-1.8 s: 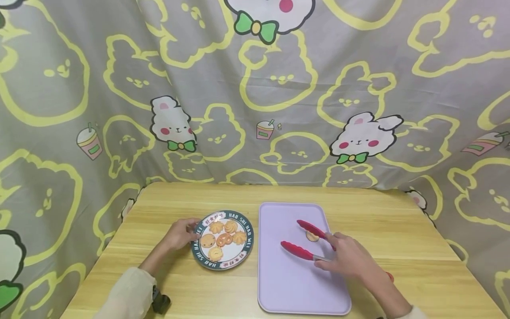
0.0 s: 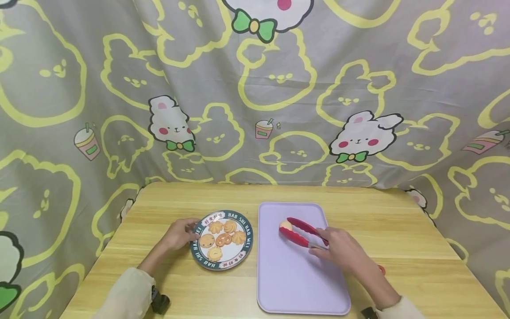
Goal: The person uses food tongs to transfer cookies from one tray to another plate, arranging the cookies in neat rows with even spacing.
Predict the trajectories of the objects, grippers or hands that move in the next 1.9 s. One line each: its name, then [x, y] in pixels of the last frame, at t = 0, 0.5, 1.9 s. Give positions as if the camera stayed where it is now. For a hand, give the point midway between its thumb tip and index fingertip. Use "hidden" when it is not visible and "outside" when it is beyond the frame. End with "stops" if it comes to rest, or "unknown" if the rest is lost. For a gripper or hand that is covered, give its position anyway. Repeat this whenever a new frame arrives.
red food tongs: [322, 243] [295, 240] [281, 252]
round golden cookie: [286, 227] [256, 228] [230, 251]
right hand: [314, 246] [285, 245] [274, 256]

